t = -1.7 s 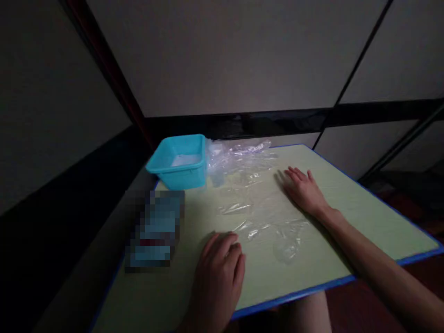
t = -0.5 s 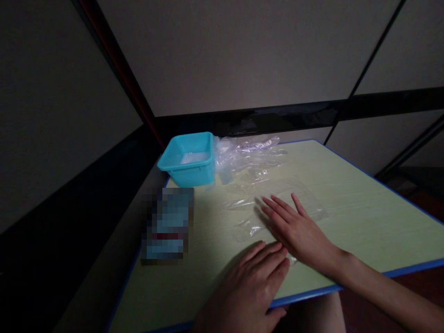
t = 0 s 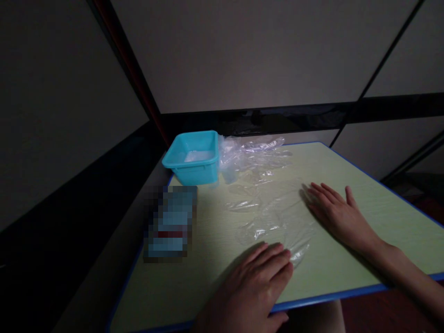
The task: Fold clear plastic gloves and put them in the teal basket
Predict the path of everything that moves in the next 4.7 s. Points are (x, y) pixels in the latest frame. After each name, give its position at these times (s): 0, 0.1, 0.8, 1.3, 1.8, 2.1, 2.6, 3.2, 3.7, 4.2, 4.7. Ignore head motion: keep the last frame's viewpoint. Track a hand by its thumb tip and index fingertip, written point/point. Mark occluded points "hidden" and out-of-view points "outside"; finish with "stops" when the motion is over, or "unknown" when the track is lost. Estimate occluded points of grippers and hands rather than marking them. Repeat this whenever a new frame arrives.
left hand: (293, 322)/(301, 270) (293, 319)/(301, 268) (286, 317)/(304, 261) (285, 317)/(308, 274) outside/(305, 269) (286, 318)/(304, 262) (282, 302)/(300, 263) (282, 293)/(296, 269) (283, 291)/(297, 272) stops
right hand: (311, 207)/(306, 191) (321, 204)/(316, 190) (307, 270)/(297, 245) (313, 248)/(297, 241) (313, 249)/(298, 239) (309, 262)/(296, 242) (309, 246)/(296, 236) (310, 239)/(298, 223) (310, 236)/(300, 219) (311, 237)/(299, 217) (314, 233)/(303, 213)

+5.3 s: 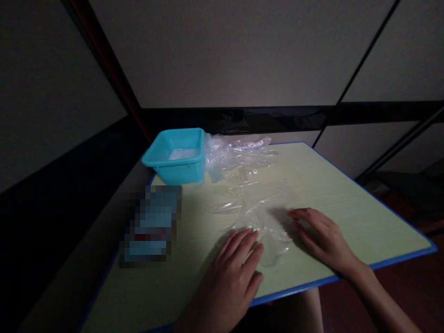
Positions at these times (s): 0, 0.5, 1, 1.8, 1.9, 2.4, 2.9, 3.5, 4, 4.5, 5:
clear plastic glove: (259, 212) (260, 210) (263, 201) (261, 202) (261, 201) (260, 202) (261, 200) (263, 203) (263, 206) (259, 213) (258, 210)
left hand: (256, 272)/(268, 249) (250, 276)/(280, 260) (255, 238)/(257, 213) (253, 233)/(251, 210) (260, 238)/(263, 215) (274, 255)/(273, 227) (282, 259)/(277, 227) (282, 260)/(277, 227) (282, 262)/(277, 227) (279, 286)/(274, 236) (278, 283)/(271, 233)
right hand: (299, 227)/(288, 217) (303, 224)/(292, 214) (305, 234)/(289, 225) (283, 237)/(272, 215) (284, 237)/(273, 218) (287, 231)/(278, 220) (277, 255)/(267, 217) (281, 254)/(279, 217) (309, 232)/(313, 202) (297, 238)/(300, 205) (262, 280)/(260, 224)

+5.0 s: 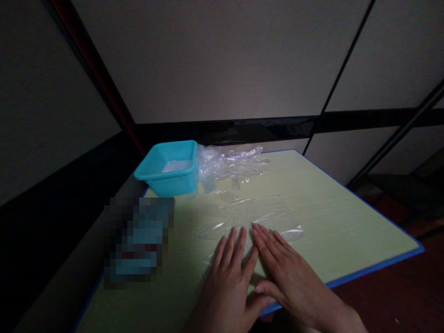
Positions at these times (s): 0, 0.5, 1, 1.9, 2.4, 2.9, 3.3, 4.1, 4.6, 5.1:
clear plastic glove: (250, 220) (249, 223) (251, 224) (246, 232) (245, 227) (246, 229) (243, 231) (244, 231) (247, 230) (242, 231)
left hand: (272, 297)/(263, 243) (268, 299)/(263, 245) (268, 298)/(263, 245) (227, 213)/(230, 201) (217, 191)/(222, 193) (219, 201)/(223, 205) (223, 224)/(231, 225) (239, 232)/(241, 211) (240, 227)/(241, 213) (224, 218)/(236, 216)
right hand: (255, 294)/(252, 235) (282, 275)/(280, 230) (298, 265)/(298, 226) (278, 233)/(265, 212) (266, 191)/(259, 191) (263, 195)/(254, 191) (250, 222)/(237, 206) (248, 226)/(236, 205) (255, 215)/(245, 202) (251, 231)/(239, 224)

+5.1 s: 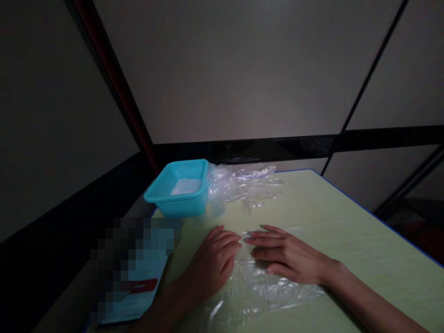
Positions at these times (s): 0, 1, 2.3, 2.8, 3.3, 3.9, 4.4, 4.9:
clear plastic glove: (254, 273) (253, 273) (255, 270) (253, 266) (255, 261) (270, 273) (277, 279) (277, 283)
left hand: (234, 252)/(247, 251) (242, 268)/(246, 272) (230, 248)/(241, 243) (230, 246)/(239, 236) outside/(305, 308) outside/(321, 330) outside outside/(300, 330)
right hand: (265, 275)/(251, 262) (264, 284)/(251, 269) (274, 247)/(260, 237) (273, 256)/(259, 249) (276, 239)/(267, 234) (276, 239)/(264, 236) (274, 236)/(264, 233) (274, 235)/(266, 230)

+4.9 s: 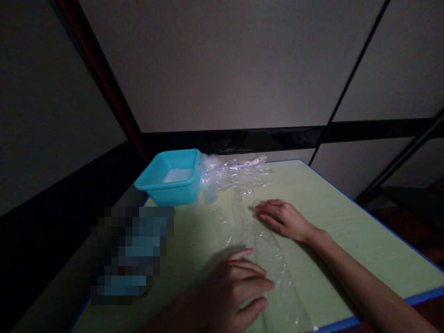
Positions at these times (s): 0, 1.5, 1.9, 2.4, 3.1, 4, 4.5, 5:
clear plastic glove: (262, 256) (258, 262) (259, 263) (259, 263) (259, 266) (254, 272) (253, 271) (248, 254)
left hand: (265, 298)/(278, 290) (247, 279)/(234, 224) (246, 281)/(234, 224) (246, 280)/(237, 223) (239, 226)/(248, 233) (238, 225)/(255, 234) (241, 225)/(256, 239) (242, 228)/(254, 240)
right hand: (261, 217)/(254, 213) (272, 274)/(252, 212) (273, 274)/(254, 212) (275, 275)/(255, 211) (269, 226)/(246, 204) (278, 290)/(283, 293) outside (278, 261)/(274, 268)

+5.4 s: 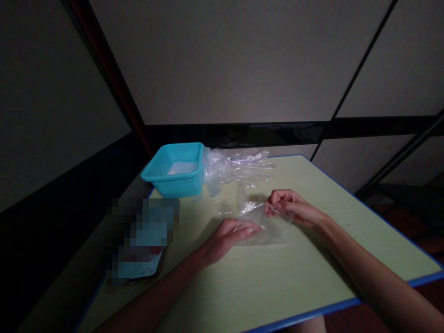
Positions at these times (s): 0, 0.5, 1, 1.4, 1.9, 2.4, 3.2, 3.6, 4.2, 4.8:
clear plastic glove: (257, 222) (256, 216) (253, 212) (251, 214) (250, 218) (250, 219) (247, 218) stops
left hand: (252, 229)/(262, 230) (246, 212)/(255, 219) (238, 209)/(252, 212) (241, 208)/(253, 207) (243, 208)/(254, 205) (239, 208)/(249, 205) (228, 215)/(220, 193) (223, 219)/(222, 194) (244, 232)/(243, 210) (239, 233)/(234, 207)
right hand: (273, 206)/(277, 209) (275, 209)/(265, 209) (279, 221)/(260, 190) (273, 218)/(259, 192) (271, 219)/(257, 196) (270, 219)/(262, 188) (266, 215)/(262, 188) (263, 216)/(258, 192) (254, 234)/(243, 209) (257, 231)/(249, 204)

